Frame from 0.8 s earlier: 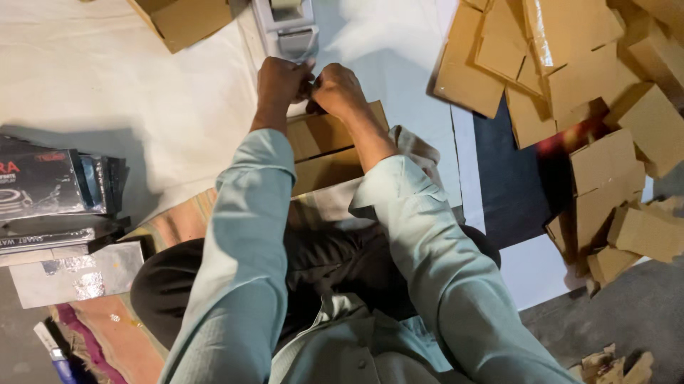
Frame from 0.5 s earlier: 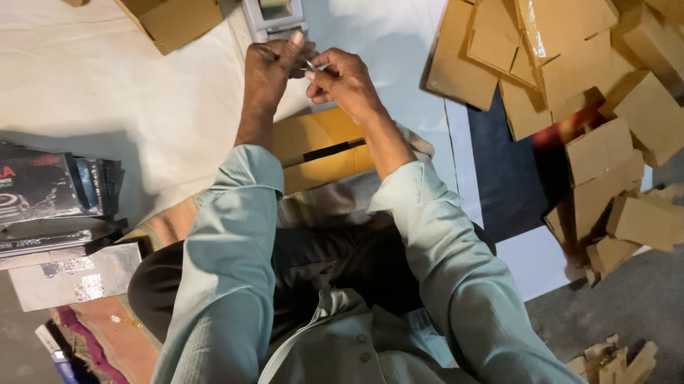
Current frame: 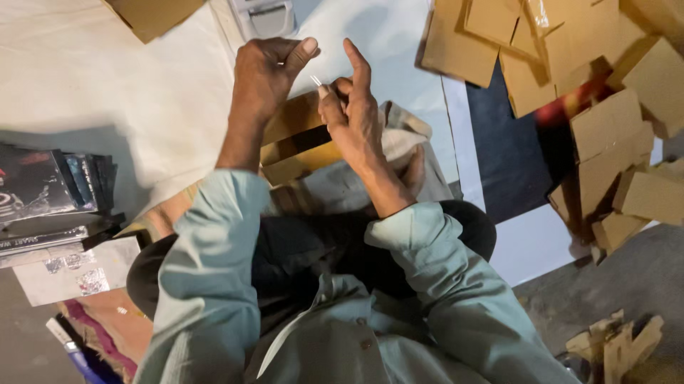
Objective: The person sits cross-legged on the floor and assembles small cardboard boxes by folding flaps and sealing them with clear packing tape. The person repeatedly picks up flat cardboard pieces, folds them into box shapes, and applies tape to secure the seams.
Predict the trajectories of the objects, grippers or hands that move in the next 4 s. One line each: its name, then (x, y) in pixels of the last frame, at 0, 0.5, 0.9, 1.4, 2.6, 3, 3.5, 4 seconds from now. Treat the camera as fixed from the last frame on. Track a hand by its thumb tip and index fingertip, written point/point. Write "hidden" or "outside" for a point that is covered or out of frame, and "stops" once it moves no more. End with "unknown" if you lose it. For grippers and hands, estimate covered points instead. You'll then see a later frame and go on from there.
small brown cardboard box: (307, 137) (315, 125) (300, 113) (293, 116) (305, 117) (311, 115) (316, 110) (305, 110)
strip of clear packing tape: (329, 46) (294, 84) (297, 97) (291, 115) (308, 116) (309, 115) hidden hidden
small thin metal blade: (317, 82) (318, 111) (328, 127) (324, 119) hidden hidden hidden hidden
left hand: (314, 41)/(308, 46) (284, 111)/(281, 98) (290, 117)/(277, 100) (290, 117)/(268, 98) (288, 131)/(264, 102) (270, 131)/(239, 112) (263, 133)/(254, 107) (258, 126)/(244, 103)
right hand: (327, 95)/(351, 45) (318, 111)/(304, 60) (324, 115)/(310, 70) (319, 104)/(317, 81) (377, 89)/(377, 74) (321, 162)/(325, 97) (290, 165)/(262, 126) (312, 157)/(318, 83)

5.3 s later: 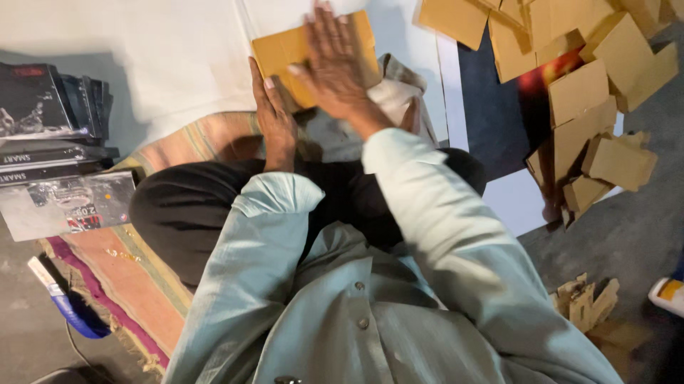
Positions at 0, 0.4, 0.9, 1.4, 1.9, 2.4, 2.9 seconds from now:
small brown cardboard box: (315, 62) (317, 74) (328, 69) (322, 75) (321, 72) (321, 67) (316, 66)
left hand: (267, 81)/(250, 59) (262, 46)/(254, 46) (262, 27)/(273, 45) (264, 28)/(274, 50) (245, 34)/(256, 56) (240, 76)/(260, 60) (267, 81)/(267, 79)
right hand: (288, 66)/(305, 12) (276, 42)/(298, 3) (272, 17)/outside (322, 11)/outside (389, 26)/(381, 58) (388, 57)/(380, 58) (370, 72)/(370, 87)

